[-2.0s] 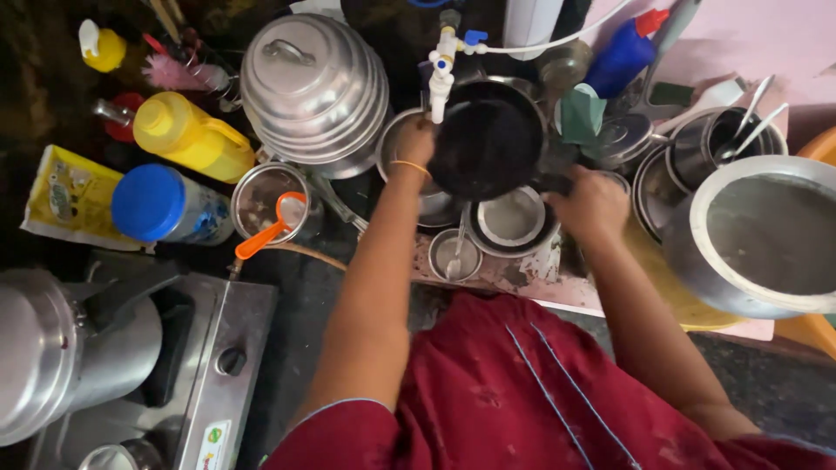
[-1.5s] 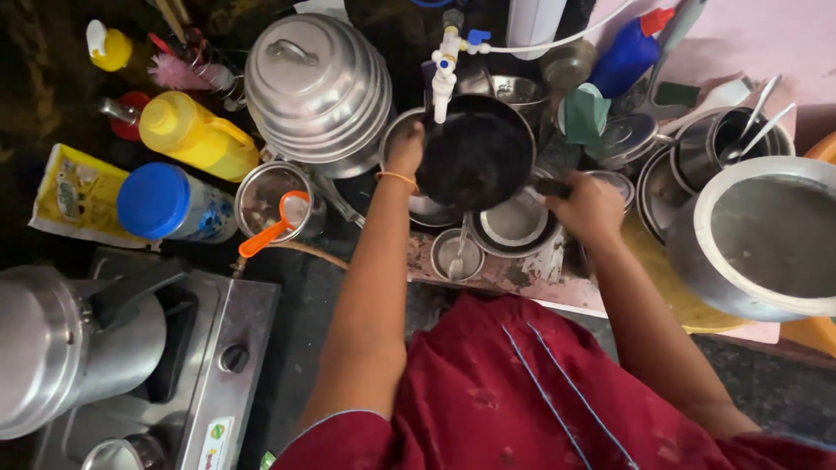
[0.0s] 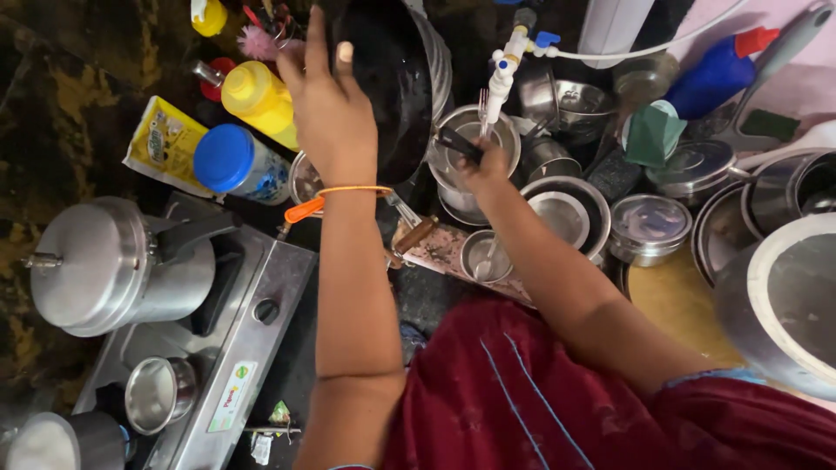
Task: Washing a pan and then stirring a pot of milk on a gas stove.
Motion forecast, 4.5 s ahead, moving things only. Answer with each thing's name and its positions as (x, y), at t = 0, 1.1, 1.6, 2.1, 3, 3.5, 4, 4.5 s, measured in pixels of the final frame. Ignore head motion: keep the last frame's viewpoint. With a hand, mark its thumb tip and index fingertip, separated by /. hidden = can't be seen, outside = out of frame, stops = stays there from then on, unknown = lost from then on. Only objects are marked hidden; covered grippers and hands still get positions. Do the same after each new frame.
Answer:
black frying pan: (381, 91) (390, 86) (377, 66) (436, 104) (425, 150) (370, 192) (153, 450) outside
white plastic tap: (504, 65) (521, 46) (488, 53) (430, 91) (430, 91) hidden hidden hidden
left hand: (343, 49)/(313, 10) (351, 80)/(338, 31) (351, 99)/(338, 38) (372, 124)/(378, 89) (450, 255)/(421, 236) (453, 316)/(421, 292) outside outside
right hand: (482, 137)/(477, 140) (494, 57)/(482, 39) (515, 66)/(529, 38) (477, 142)/(490, 110) (500, 144)/(504, 146) (417, 240)/(435, 237) outside outside

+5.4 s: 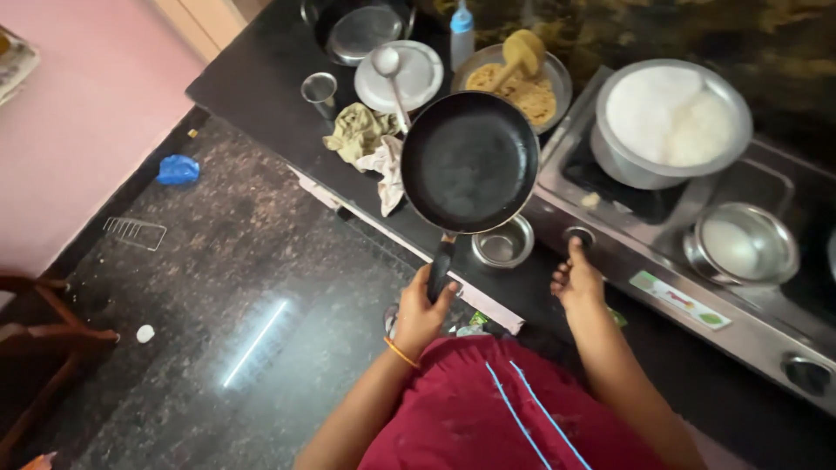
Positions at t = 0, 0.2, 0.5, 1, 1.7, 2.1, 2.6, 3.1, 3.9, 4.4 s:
black frying pan: (469, 162) (466, 144) (425, 97) (281, 106) (312, 118) (308, 110) (283, 93) stops
long steel serving ladle: (395, 89) (395, 89) (402, 87) (414, 83) (373, 79) (358, 93) (562, 37) (745, 82) (715, 82) (702, 86)
black stove knob: (579, 239) (584, 232) (594, 218) stops
left hand: (454, 285)/(440, 268) (449, 265)/(440, 250) (413, 222)/(401, 205) (308, 188)/(298, 183) (330, 180)/(320, 179) (324, 176)/(303, 166) (394, 132)/(382, 99) (488, 163)/(489, 131) (497, 177)/(497, 146) (490, 181)/(495, 151)
right hand: (574, 239)/(572, 262) (576, 225)/(568, 248) (484, 155)/(485, 174) (436, 117)/(446, 108) (392, 109)/(393, 111) (385, 117)/(380, 130) (583, 96)/(582, 89) (756, 154)/(757, 127) (723, 137)/(726, 119) (712, 137)/(716, 118)

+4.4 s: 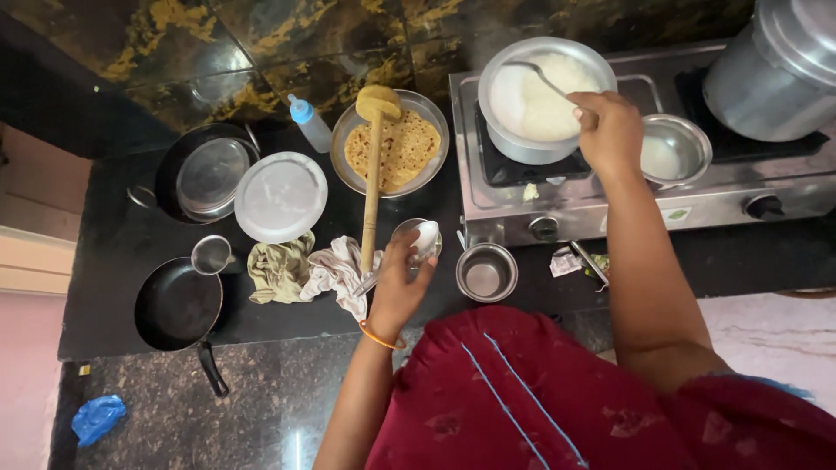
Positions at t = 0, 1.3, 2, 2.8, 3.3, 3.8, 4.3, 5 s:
long steel serving ladle: (551, 85) (550, 133) (542, 124) (571, 151) (571, 144) (538, 174) (624, 217) outside
left hand: (432, 261)/(416, 232) (437, 264)/(421, 233) (442, 263)/(427, 233) (447, 260)/(431, 227) (455, 258)/(441, 228) (482, 271)/(465, 241) (559, 273)/(555, 244) outside
right hand: (581, 110)/(573, 94) (599, 164)/(576, 149) (581, 150)/(568, 134) (608, 164)/(606, 154) (617, 148)/(619, 157) (594, 173)/(588, 183) (678, 241)/(671, 250) outside

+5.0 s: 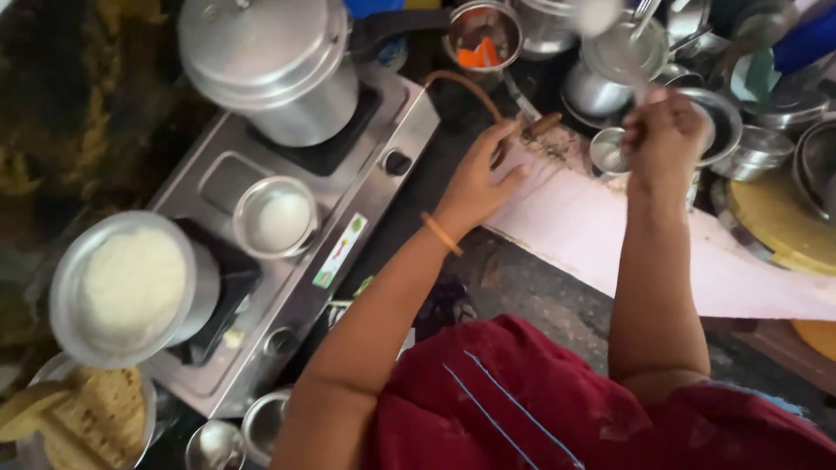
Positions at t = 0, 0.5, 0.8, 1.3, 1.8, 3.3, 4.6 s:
long steel serving ladle: (624, 59) (709, 30) (548, 93) (184, 233) (146, 245) (172, 242) (198, 258)
left hand: (525, 173)/(510, 127) (591, 146)/(581, 103) (479, 183)/(461, 152) (269, 330)/(242, 319) (211, 417)/(185, 408) (198, 385)/(176, 372) (211, 407)/(188, 399)
right hand: (650, 99)/(646, 104) (732, 74)/(727, 68) unknown

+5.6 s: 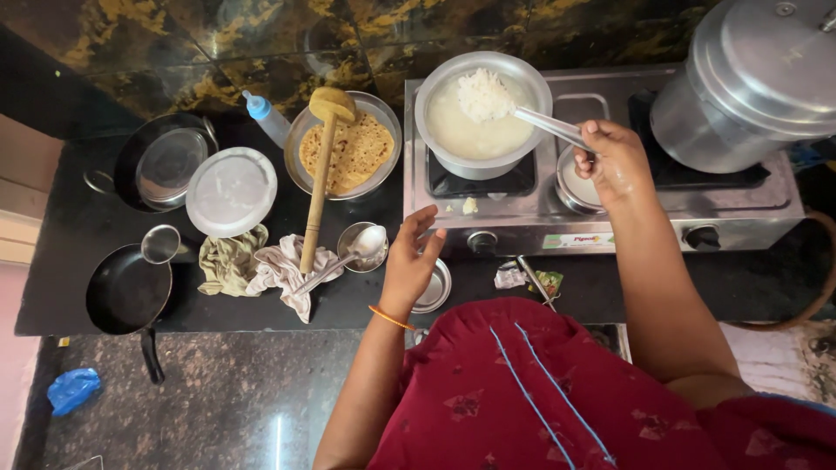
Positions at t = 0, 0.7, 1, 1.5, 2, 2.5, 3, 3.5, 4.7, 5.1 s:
long steel serving ladle: (529, 117) (528, 115) (542, 102) (534, 110) (516, 146) (518, 125) (514, 121) (542, 92) (519, 122) (521, 116)
right hand: (586, 124)/(575, 134) (581, 124)/(571, 133) (584, 120)/(577, 125) (550, 113)/(550, 113) (550, 133)/(545, 145) (572, 131)/(564, 142) (570, 130)/(561, 137) (576, 119)/(573, 115) (577, 123)/(571, 134) (576, 123)/(568, 132)

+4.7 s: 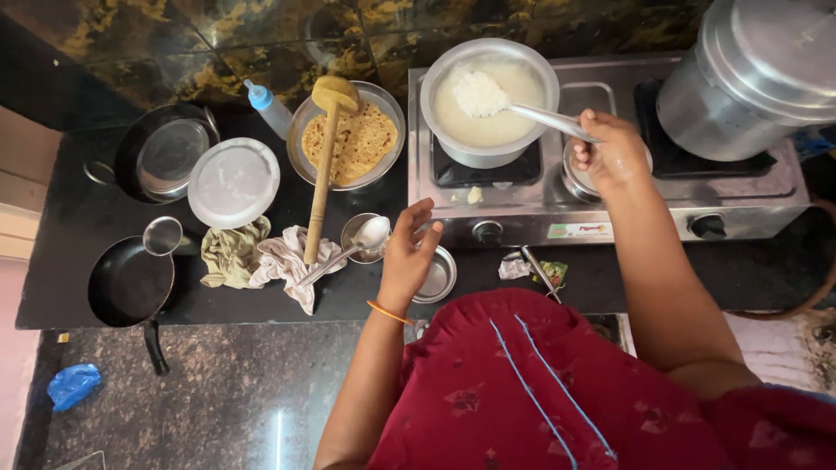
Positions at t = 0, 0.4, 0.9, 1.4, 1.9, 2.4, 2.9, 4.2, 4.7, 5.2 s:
long steel serving ladle: (526, 112) (529, 107) (547, 89) (533, 92) (514, 114) (521, 132) (535, 111) (534, 93) (540, 88) (538, 98)
left hand: (438, 227)/(428, 203) (437, 228)/(426, 204) (435, 229)/(423, 205) (434, 229)/(423, 206) (430, 232)/(419, 208) (428, 231)/(417, 208) (435, 228)/(425, 205) (434, 230)/(423, 206) (439, 228)/(428, 203) (459, 224)/(449, 199)
right hand: (585, 114)/(580, 124) (585, 113)/(576, 122) (589, 105)/(581, 114) (588, 127)/(576, 115) (545, 123)/(539, 123) (551, 120)/(549, 133) (588, 116)/(582, 128) (591, 106)/(584, 116) (593, 105)/(586, 115) (589, 118)/(582, 125)

